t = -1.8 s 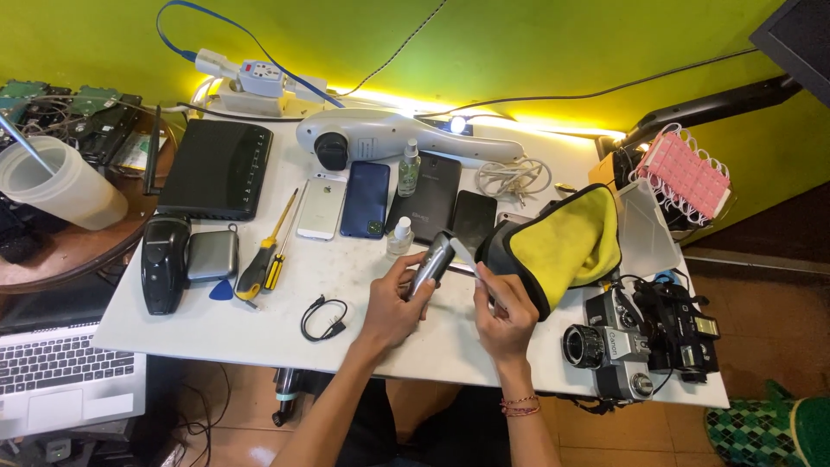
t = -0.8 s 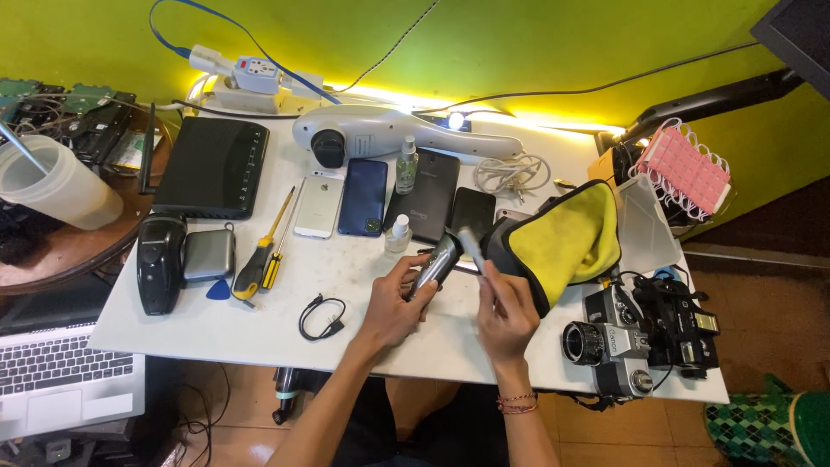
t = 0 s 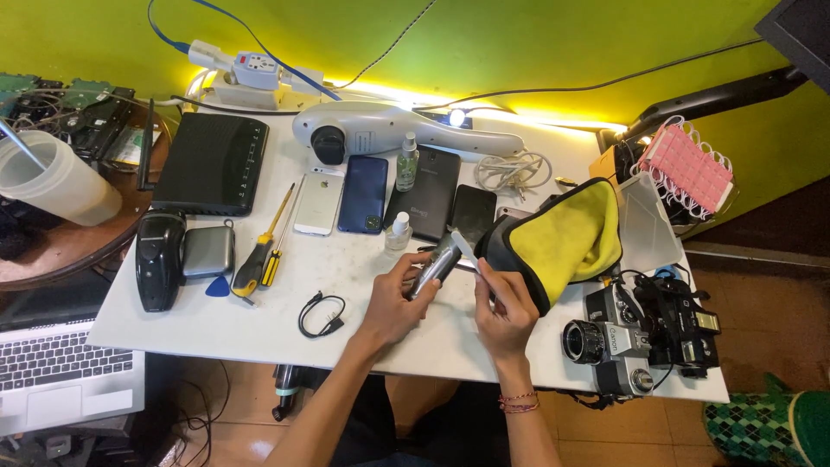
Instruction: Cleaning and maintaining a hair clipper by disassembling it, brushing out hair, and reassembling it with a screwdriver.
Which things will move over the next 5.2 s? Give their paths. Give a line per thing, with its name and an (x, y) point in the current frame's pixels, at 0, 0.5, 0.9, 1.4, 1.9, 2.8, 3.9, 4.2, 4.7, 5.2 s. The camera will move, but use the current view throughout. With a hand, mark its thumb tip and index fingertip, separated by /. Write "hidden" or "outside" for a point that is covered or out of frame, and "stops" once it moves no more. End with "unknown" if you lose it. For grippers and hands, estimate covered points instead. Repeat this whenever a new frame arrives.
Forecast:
white toothbrush: (475, 263) (493, 266) (483, 268) (497, 271) (485, 270) (481, 270) (475, 270) (463, 275) stops
right hand: (482, 275)/(482, 262) (497, 276)/(500, 262) (488, 280)/(491, 265) (503, 281)/(505, 267) (493, 282)/(495, 269) (488, 280)/(483, 270) (481, 281)/(476, 271) (468, 286)/(464, 278) stops

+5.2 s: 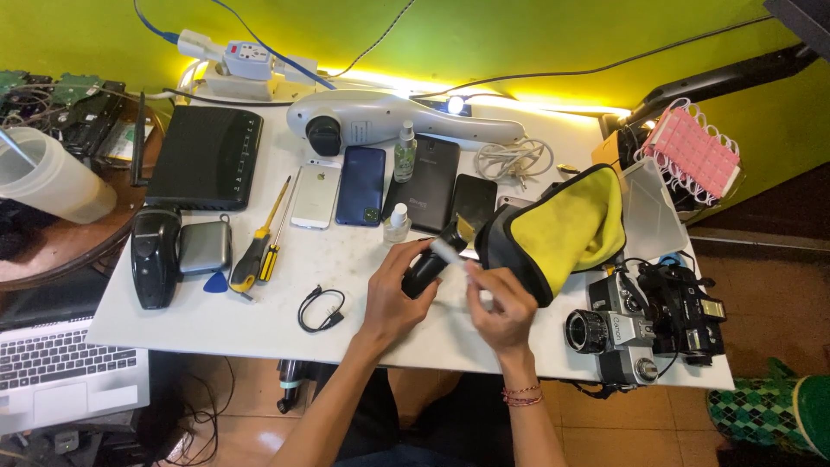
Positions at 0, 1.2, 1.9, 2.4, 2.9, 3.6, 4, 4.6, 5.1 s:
white toothbrush: (464, 267) (483, 266) (492, 263) (491, 263) (492, 261) (490, 262) (500, 256) (506, 251) (492, 267)
left hand: (436, 281)/(431, 241) (438, 282)/(427, 242) (433, 281)/(433, 252) (431, 280)/(432, 253) (441, 284)/(433, 244) (436, 285)/(432, 246) (438, 287)/(435, 249) (439, 288)/(432, 251) (422, 275)/(444, 273)
right hand: (471, 278)/(466, 271) (485, 273)/(486, 263) (494, 270)/(496, 257) (494, 270)/(496, 257) (496, 270)/(498, 256) (492, 273)/(496, 257) (501, 264)/(504, 247) (511, 265)/(514, 250) (493, 275)/(496, 259)

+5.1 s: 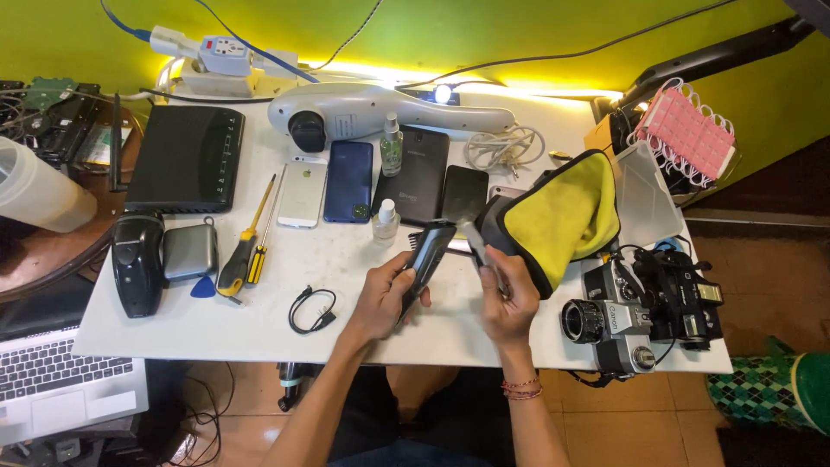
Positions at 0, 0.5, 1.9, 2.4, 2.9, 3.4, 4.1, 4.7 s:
white toothbrush: (485, 258) (509, 252) (483, 251) (479, 250) (487, 243) (479, 249) (473, 256) (496, 244)
left hand: (414, 269)/(436, 266) (418, 275)/(439, 276) (414, 268)/(430, 282) stops
right hand: (486, 266)/(488, 250) (500, 257)/(498, 239) (483, 257)/(480, 245) (481, 255)/(478, 245) (488, 253)/(485, 242) (485, 257)/(476, 249) (476, 263)/(467, 257) (497, 254)/(490, 243)

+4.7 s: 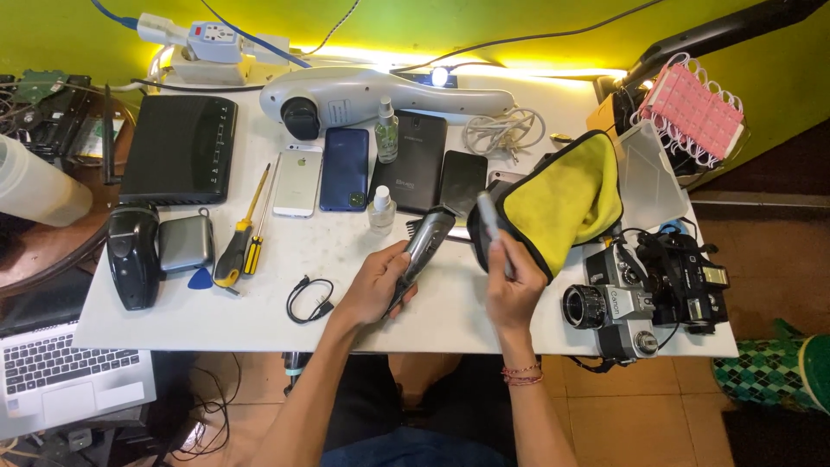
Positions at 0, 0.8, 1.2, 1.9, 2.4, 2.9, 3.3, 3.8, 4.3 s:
black and silver hair clipper: (419, 253) (419, 257) (421, 255) (419, 243) (420, 242) (414, 243) (412, 248) (319, 250) (301, 242)
white toothbrush: (495, 232) (477, 245) (486, 238) (470, 217) (466, 223) (464, 231) stops
large screwdriver with black and yellow handle: (240, 236) (240, 236) (240, 236) (240, 236) (240, 236) (240, 236) (240, 236) (240, 236) (246, 205)
left hand: (408, 255)/(424, 274) (410, 256)/(421, 277) (412, 259)/(422, 277) (427, 267)/(416, 234) (432, 272)/(411, 229) (421, 273)/(401, 233) (403, 274)/(397, 237) (286, 264)/(279, 247) (250, 251)/(237, 221)
right hand: (497, 242)/(489, 231) (478, 252)/(470, 246) (488, 248)/(478, 239) (474, 249)/(462, 235) (465, 247)/(466, 234) (398, 258)/(408, 247) (400, 260)/(403, 245) (308, 262)/(318, 228) (292, 259)/(306, 228)

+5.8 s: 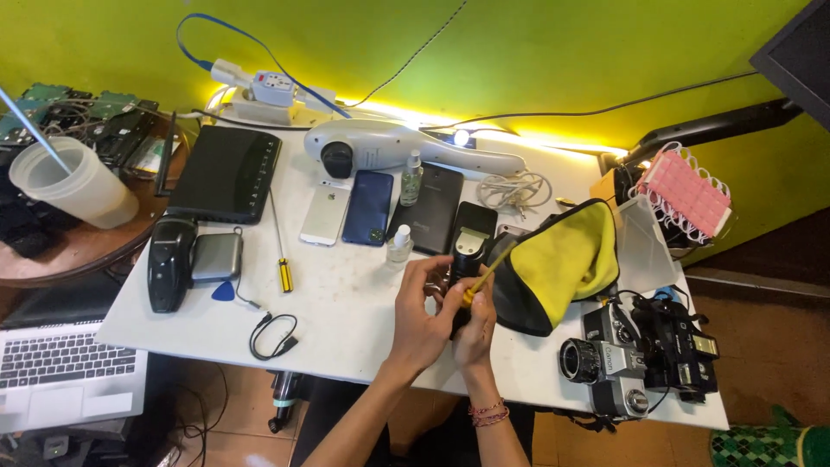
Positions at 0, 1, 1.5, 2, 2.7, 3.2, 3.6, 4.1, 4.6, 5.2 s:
black and silver hair clipper: (466, 261) (467, 247) (457, 250) (452, 249) (451, 251) (450, 254) (449, 250) (452, 251) (451, 248) (464, 252)
left hand: (461, 284)/(453, 259) (483, 252)/(482, 217) (470, 254)/(466, 224) (464, 252)/(455, 223) (463, 255)/(452, 229) (468, 255)/(456, 233) (463, 251)/(448, 231) (474, 249)/(451, 227) (473, 248)/(451, 226) (475, 257)/(474, 232)
right hand: (480, 296)/(455, 290) (493, 288)/(474, 260) (491, 283)/(465, 291) (480, 277)/(461, 286) (465, 275)/(458, 277) (465, 274)/(461, 274) (467, 276)/(464, 278) (469, 276)/(464, 278) (468, 274)/(463, 277) (470, 276)/(462, 265)

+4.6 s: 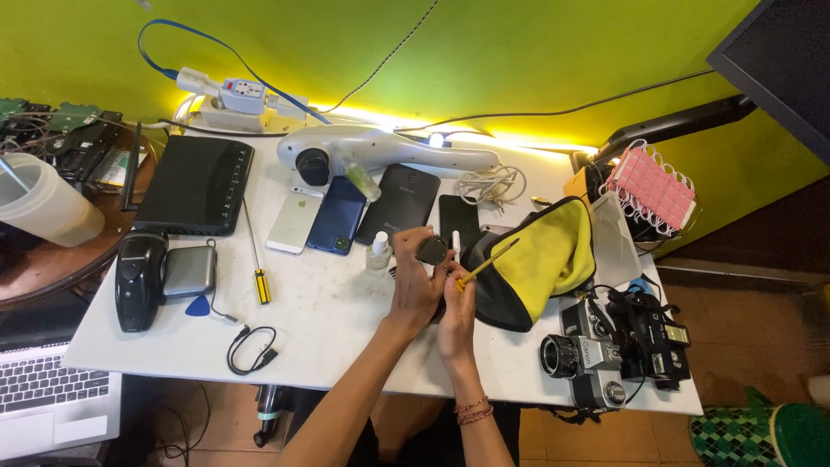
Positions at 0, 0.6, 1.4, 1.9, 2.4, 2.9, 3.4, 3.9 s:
large screwdriver with black and yellow handle: (463, 282) (463, 280) (465, 281) (465, 281) (471, 278) (475, 281) (464, 290) (463, 302)
left hand: (452, 252)/(430, 231) (456, 261)/(453, 237) (456, 255)/(450, 235) (454, 259)/(445, 235) (459, 266)/(444, 232) (446, 284)/(435, 239) (423, 246)/(423, 230) (424, 243)/(440, 246)
right hand: (448, 278)/(443, 281) (451, 280)/(443, 269) (453, 280)/(446, 281) (454, 277)/(442, 275) (460, 278)/(449, 280) (459, 274)/(449, 278) (469, 285)/(455, 278) (455, 306)/(460, 286)

